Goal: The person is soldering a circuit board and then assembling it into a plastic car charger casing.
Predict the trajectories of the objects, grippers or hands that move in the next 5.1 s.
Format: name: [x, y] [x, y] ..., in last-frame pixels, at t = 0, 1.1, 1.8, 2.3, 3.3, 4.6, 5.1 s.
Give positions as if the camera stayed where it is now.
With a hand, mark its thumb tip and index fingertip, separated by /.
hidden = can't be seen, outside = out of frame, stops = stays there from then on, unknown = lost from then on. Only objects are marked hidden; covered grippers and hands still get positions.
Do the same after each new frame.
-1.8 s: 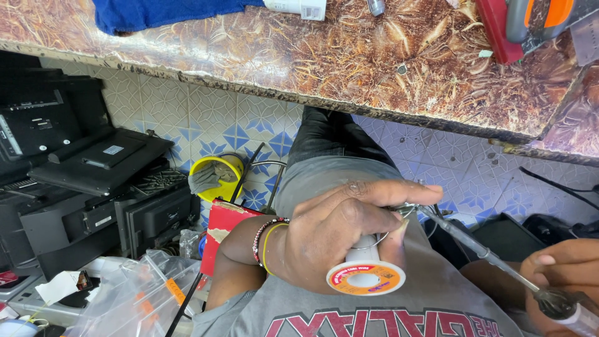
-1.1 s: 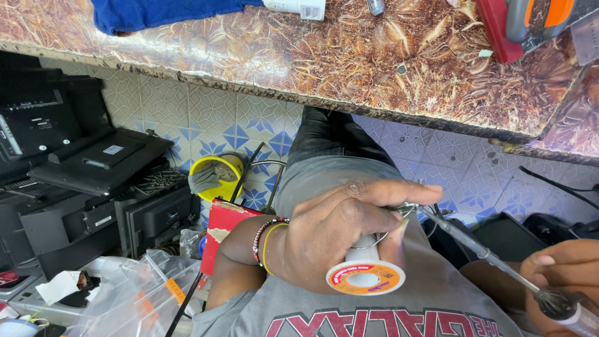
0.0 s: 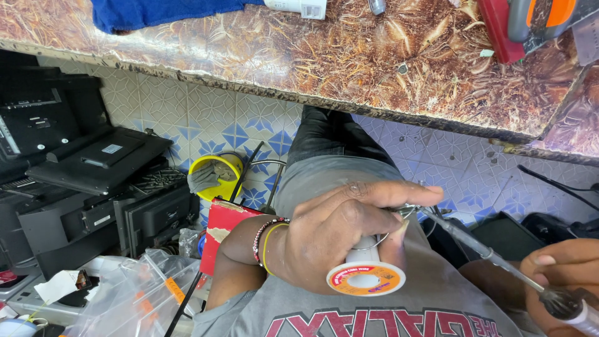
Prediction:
solder wire spool with orange label: [365, 270] [348, 259] [368, 268] [367, 261] [362, 259] [362, 255] [364, 273]
soldering iron: [548, 298] [571, 239] [517, 176] [530, 187] [527, 185] [531, 173] [510, 165]
car charger circuit board: [404, 210] [405, 217] [426, 238] [427, 239] [424, 238] [424, 229] [432, 238]
small metal spring: hidden [445, 221] [446, 223] [448, 233] [447, 233] [447, 224] hidden
left hand: [401, 220]/[386, 231] [400, 229]/[386, 228] [426, 252]/[410, 239] [429, 249]/[414, 235] [425, 250]/[407, 236] [423, 245]/[405, 232] [423, 261]/[410, 248]
right hand: [539, 323]/[537, 291] outside/[562, 309] [459, 248]/[470, 213] [488, 240]/[446, 224] [476, 245]/[448, 228] [505, 222]/[446, 218] [469, 235]/[511, 215]

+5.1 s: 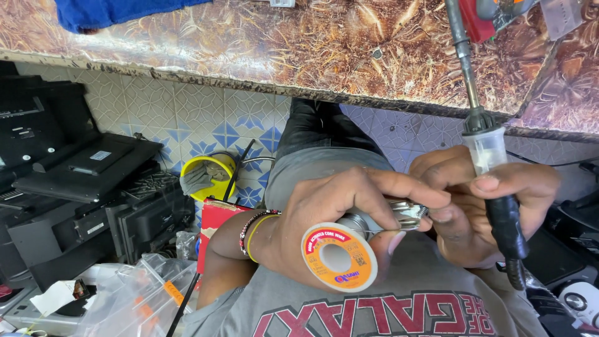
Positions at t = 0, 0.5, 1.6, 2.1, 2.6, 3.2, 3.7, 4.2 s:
solder wire spool with orange label: [341, 253] [339, 255] [345, 259] [350, 261] [348, 260] [351, 258] [349, 257] [331, 248]
soldering iron: [483, 136] [493, 134] [529, 296] [525, 298] [503, 296] [496, 295] [489, 288] [491, 184]
car charger circuit board: [406, 213] [402, 212] [387, 196] [387, 195] [386, 193] [386, 192] [385, 189] [386, 201]
left hand: [397, 236]/[387, 225] [396, 226]/[383, 220] [383, 210]/[371, 218] [392, 216]/[374, 218] [384, 212]/[372, 215] [389, 225]/[374, 220] [381, 204]/[372, 210] [386, 226]/[365, 210]
right hand: [448, 210]/[486, 185] [462, 208]/[473, 186] [533, 304]/[537, 297] [522, 302]/[532, 294] [494, 331]/[517, 301] [499, 279]/[514, 293] [497, 265]/[507, 283] [476, 216]/[477, 201]

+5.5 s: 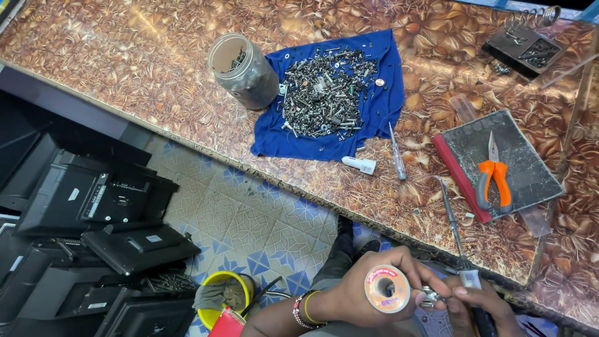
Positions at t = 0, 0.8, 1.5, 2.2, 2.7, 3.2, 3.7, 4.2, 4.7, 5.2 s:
solder wire spool with orange label: [387, 288] [384, 279] [388, 281] [391, 272] [387, 214] [304, 170] [287, 141] [303, 148] [311, 148] [315, 145]
soldering iron: [465, 267] [464, 268] [473, 264] [470, 260] [476, 228] [482, 202] [486, 181] [456, 167] [431, 148] [383, 138]
car charger circuit board: [429, 297] [431, 299] [430, 293] [436, 294] [425, 227] [323, 179] [304, 147] [329, 150] [341, 150] [347, 143]
left hand: [425, 299]/[415, 289] [424, 296]/[418, 289] [426, 294]/[420, 284] [431, 289]/[425, 285] [419, 221]/[414, 220] [322, 173]/[320, 174] [305, 139]/[305, 145] [324, 145]/[324, 150] [335, 145]/[337, 153] [341, 138]/[343, 143]
right hand: [456, 309]/[458, 289] [455, 303]/[462, 289] [454, 304]/[470, 287] [457, 306]/[469, 282] unknown

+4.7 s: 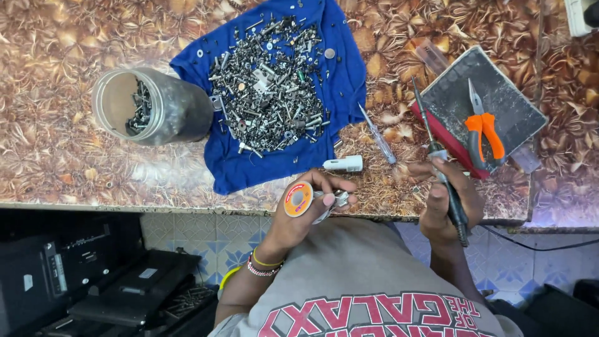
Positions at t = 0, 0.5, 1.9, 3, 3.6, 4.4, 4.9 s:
solder wire spool with orange label: [299, 199] [303, 207] [319, 220] [325, 179] [339, 192] [304, 172] [304, 172]
soldering iron: [437, 157] [379, 161] [408, 180] [413, 157] [421, 156] [423, 162] [429, 165]
car charger circuit board: [339, 198] [351, 203] [355, 205] [346, 174] [351, 181] [357, 188] [363, 187]
small metal spring: hidden hidden [372, 209] [383, 185] [392, 183] [390, 187] [392, 190]
left hand: [332, 200]/[333, 198] [344, 204]/[343, 199] [347, 207]/[341, 206] [347, 180]/[340, 174] [356, 187]/[352, 182] [353, 198]/[353, 179] [371, 192]/[371, 180]
right hand: [437, 189]/[430, 161] [381, 188]/[384, 174] [377, 221]/[389, 201] [387, 191]/[408, 177] [396, 186]/[417, 171] [392, 191]/[418, 177] [400, 197]/[420, 182]

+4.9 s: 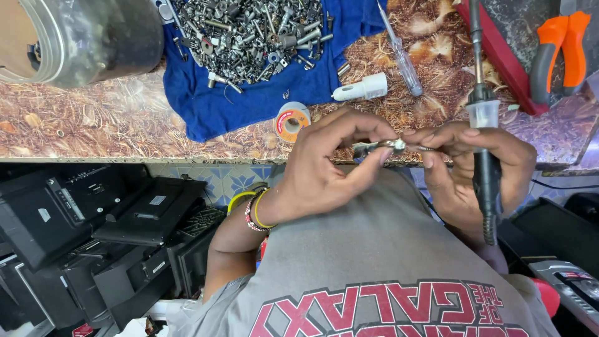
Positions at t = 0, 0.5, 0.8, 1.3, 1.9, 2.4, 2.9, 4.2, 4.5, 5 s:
soldering iron: [484, 110] [490, 136] [492, 137] [489, 147] [495, 144] [497, 149] [505, 145] [511, 149] stops
car charger circuit board: [378, 147] [366, 161] [364, 163] [368, 164] [368, 174] [368, 169] [367, 168] [361, 168] [364, 174] [362, 178]
small metal spring: [418, 147] [409, 170] [408, 169] [410, 170] [418, 183] [418, 176] [417, 170] [423, 181] [423, 183] [417, 186]
left hand: [389, 155]/[391, 136] [383, 163]/[390, 143] [382, 168]/[387, 144] [393, 171]/[387, 146] [391, 180]/[393, 160] [393, 176]/[394, 155] [394, 174]/[396, 157] [385, 170]/[394, 163] [390, 177]/[394, 163] [390, 182]/[392, 167]
right hand: [428, 156]/[465, 138] [429, 180]/[444, 158] [460, 174]/[430, 170] [446, 186]/[420, 172] [476, 180]/[419, 178] [471, 186]/[419, 172] [461, 169]/[413, 185] [488, 180]/[426, 176] [475, 184]/[414, 188] [486, 188]/[426, 178]

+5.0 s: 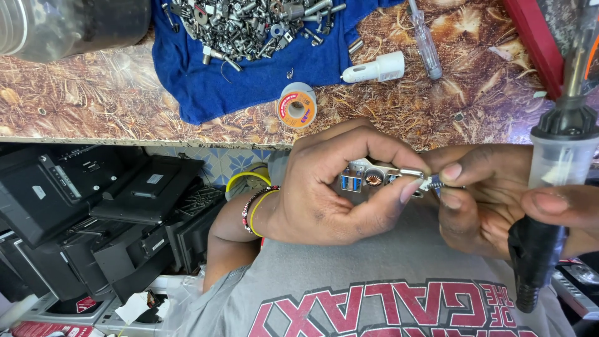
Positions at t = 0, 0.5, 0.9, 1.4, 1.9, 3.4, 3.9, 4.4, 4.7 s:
soldering iron: [562, 154] [596, 149] outside hidden hidden hidden hidden hidden hidden
car charger circuit board: [380, 177] [371, 169] [332, 150] [322, 142] [338, 152] [400, 116] stops
small metal spring: [440, 185] [432, 174] [388, 159] [364, 153] hidden hidden hidden hidden hidden
white plastic car charger casing: [374, 68] [374, 68] [374, 68] [374, 68] [374, 68] [374, 68] [388, 108] [297, 127] [319, 129]
left hand: [415, 185]/[416, 166] [411, 182]/[409, 158] [375, 155]/[366, 150] [351, 155]/[356, 139] [340, 145]/[337, 127] [327, 125]/[285, 68] [378, 115]/[391, 85] [312, 122]/[323, 115] [323, 143]/[336, 118]
right hand: [528, 194]/[450, 177] [530, 194]/[530, 165] outside unknown

